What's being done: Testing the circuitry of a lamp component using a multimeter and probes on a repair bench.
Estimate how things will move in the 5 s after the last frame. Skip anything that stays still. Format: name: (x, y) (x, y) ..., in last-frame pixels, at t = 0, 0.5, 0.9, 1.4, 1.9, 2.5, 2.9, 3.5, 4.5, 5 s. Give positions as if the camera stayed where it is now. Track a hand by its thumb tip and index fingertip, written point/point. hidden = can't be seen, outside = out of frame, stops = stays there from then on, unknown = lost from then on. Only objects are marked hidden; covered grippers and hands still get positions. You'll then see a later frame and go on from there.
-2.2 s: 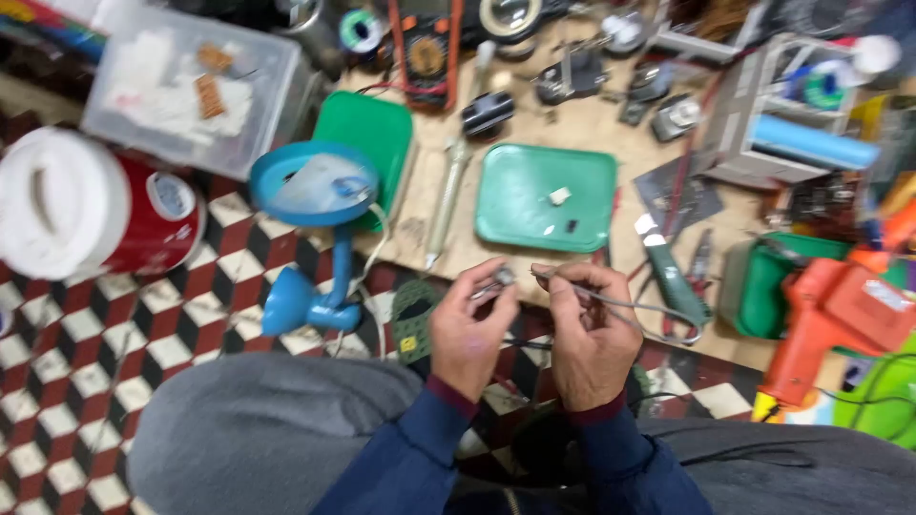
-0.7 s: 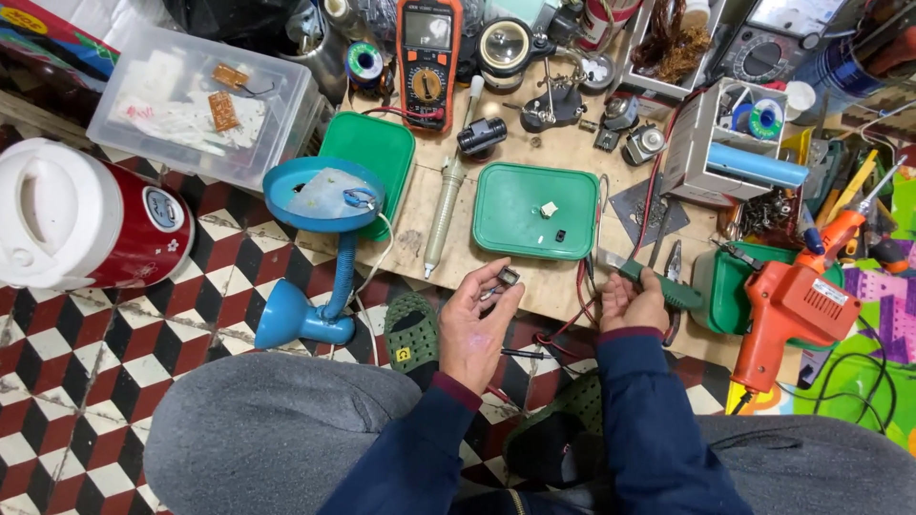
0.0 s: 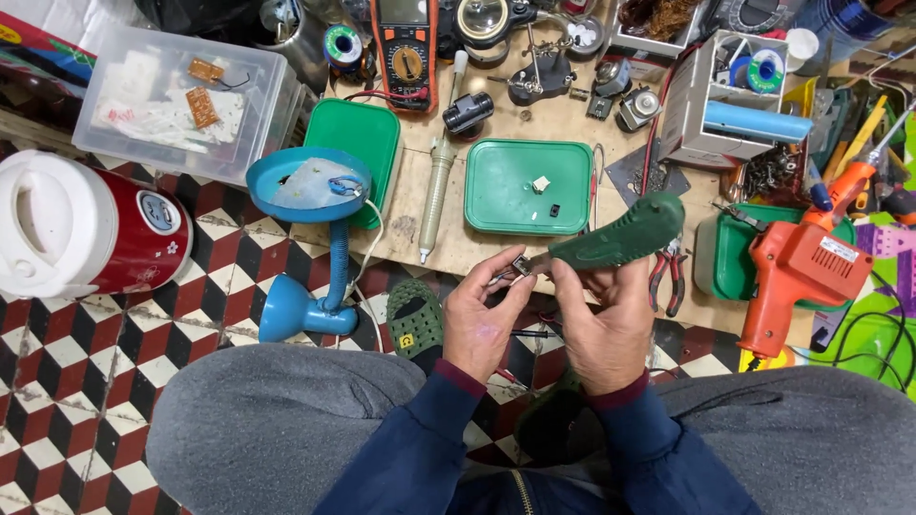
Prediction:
small black switch housing: (520, 266) (524, 270) (509, 268) (512, 262) (520, 256) (577, 239) (579, 248) (528, 264) (524, 277) (518, 255)
green utility knife: (608, 240) (590, 230) (664, 202) (668, 163) (657, 189) stops
thin metal needle file: (594, 203) (594, 203) (594, 203) (594, 203) (633, 224) (695, 257) (727, 272) (635, 229) hidden hidden
left hand: (539, 285)/(524, 249) (539, 289)/(526, 254) (526, 282)/(510, 254) (524, 277)/(517, 252) (530, 275)/(519, 247) (585, 264)/(571, 234) (589, 273)/(579, 235) (541, 286)/(524, 247) (532, 296)/(517, 274) (531, 277)/(517, 246)
right hand: (555, 269)/(596, 238) (544, 266)/(573, 253) (609, 234)/(640, 226) (642, 206)/(655, 188) (595, 215)/(603, 219) (675, 256)/(678, 249) (684, 270)/(688, 261) (635, 228)/(631, 223) (887, 21)/(893, 20) (909, 87)/(871, 68)

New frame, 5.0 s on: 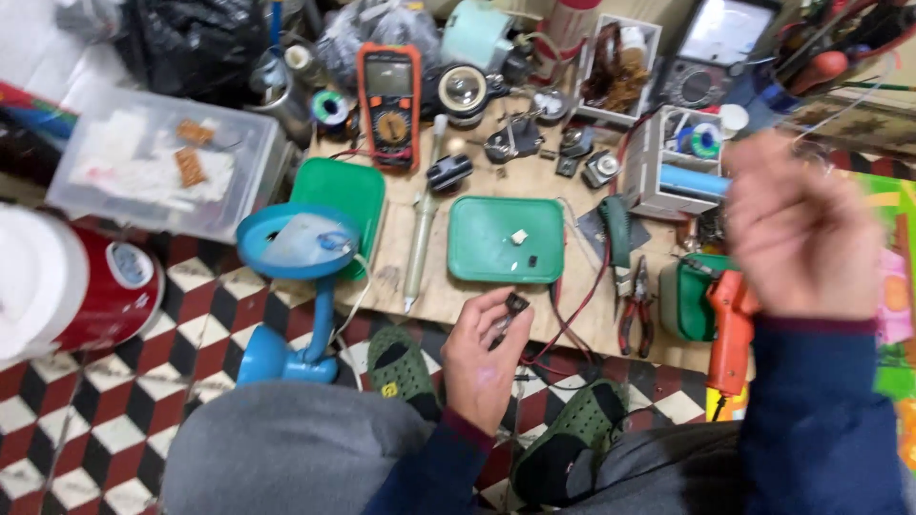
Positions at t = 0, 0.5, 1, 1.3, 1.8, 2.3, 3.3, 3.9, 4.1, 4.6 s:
thin metal needle file: hidden (608, 320) (595, 337) (587, 345) (579, 346) (573, 344) stops
right hand: (809, 175)/(782, 160) (576, 320)/(578, 299) (556, 330)/(562, 325) (550, 331)/(554, 327) (546, 333)/(548, 327) (547, 330)/(545, 326) stops

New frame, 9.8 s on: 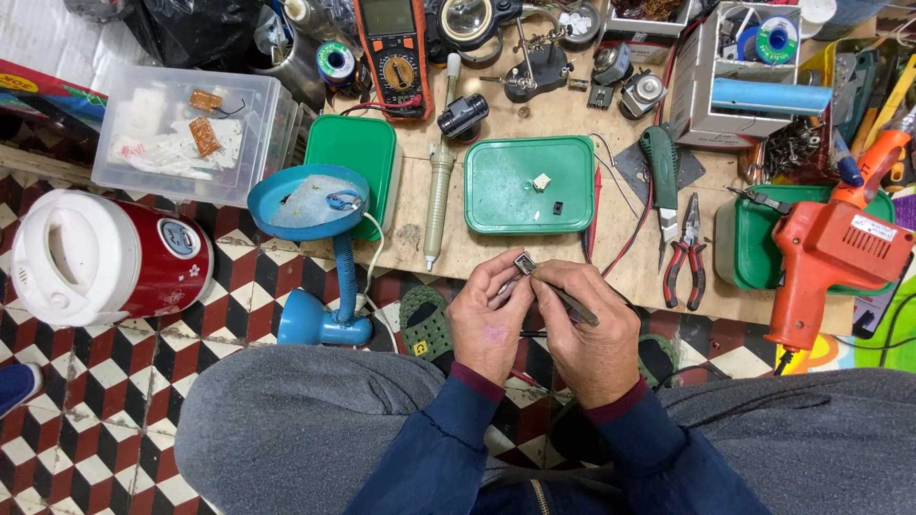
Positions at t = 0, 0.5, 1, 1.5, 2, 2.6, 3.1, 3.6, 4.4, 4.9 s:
small black switch housing: (524, 263) (524, 263) (526, 264) (524, 263) (525, 264) (524, 264) (524, 264) (524, 263) (503, 257) (498, 254)
thin metal needle file: (565, 296) (568, 296) (567, 295) (568, 297) (569, 297) (566, 297) (570, 296) (568, 296) (654, 206) (651, 192)
left hand: (535, 283)/(520, 250) (533, 283)/(520, 250) (535, 283)/(521, 252) (534, 284)/(520, 251) (536, 283)/(521, 252) (536, 283)/(523, 250) (534, 283)/(521, 250) (535, 282)/(522, 249) (521, 263)/(495, 247) (517, 266)/(499, 244)
right hand: (538, 277)/(530, 275) (537, 279)/(531, 277) (539, 277)/(533, 275) (537, 279)/(531, 275) (539, 277)/(533, 272) (540, 276)/(532, 274) (541, 278)/(533, 276) (538, 276)/(532, 274) (638, 221)/(652, 215) (652, 209)/(653, 208)

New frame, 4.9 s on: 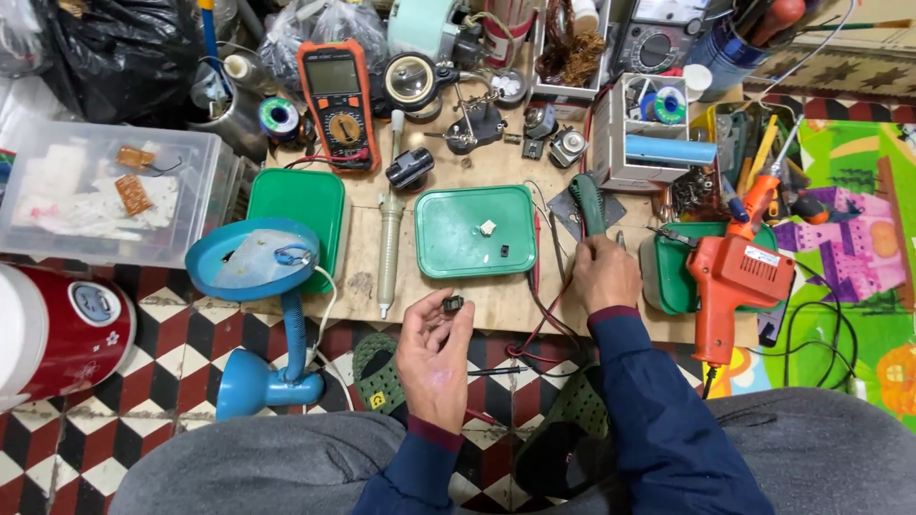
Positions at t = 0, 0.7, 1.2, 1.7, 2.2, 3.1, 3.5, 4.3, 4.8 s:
small black switch housing: (452, 303) (454, 306) (455, 307) (455, 307) (452, 306) (480, 341) (476, 331) (475, 329) (491, 313)
thin metal needle file: (582, 233) (558, 242) stops
tiny metal contact piece: (485, 256) (485, 256) (485, 259) (484, 261) (479, 247) (521, 319) (516, 319) (510, 321) (520, 316)
left hand: (471, 314)/(452, 294) (470, 313)/(455, 301) (471, 313)/(459, 300) (471, 312)/(458, 300) (468, 312)/(456, 301) (514, 330)/(513, 318) (505, 329)/(503, 320) (503, 322)/(499, 313) (496, 323)/(495, 283)
right hand: (585, 249)/(585, 247) (492, 262)/(491, 252) (488, 262)/(490, 259) (487, 263)/(491, 260) (487, 258)/(484, 240) (528, 318)/(536, 302) (528, 313)/(527, 301) (523, 314)/(512, 319) (536, 304)/(527, 308)

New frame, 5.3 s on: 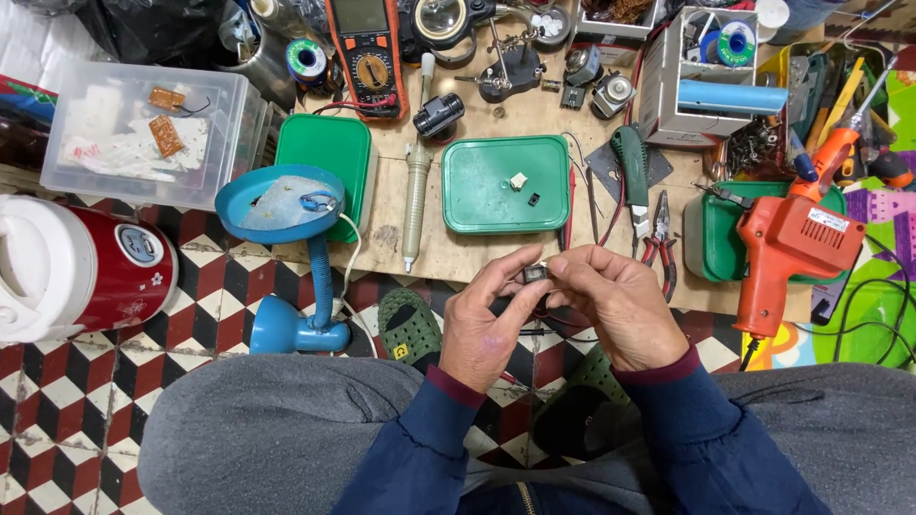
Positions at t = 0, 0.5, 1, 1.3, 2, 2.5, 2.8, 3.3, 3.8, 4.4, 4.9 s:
left hand: (546, 283)/(539, 243) (546, 288)/(538, 252) (533, 284)/(536, 278) (533, 292)/(536, 284) (523, 287)/(529, 281) (537, 287)/(531, 267) stops
right hand: (558, 263)/(554, 268) (551, 273)/(552, 277) (552, 270)/(548, 274) (556, 281)/(548, 288) (544, 275)/(539, 274) (551, 265)/(545, 268) (551, 268)/(547, 270) (543, 268)/(545, 272) (537, 266)/(537, 269) (542, 268)/(537, 267) (557, 268)/(546, 264)

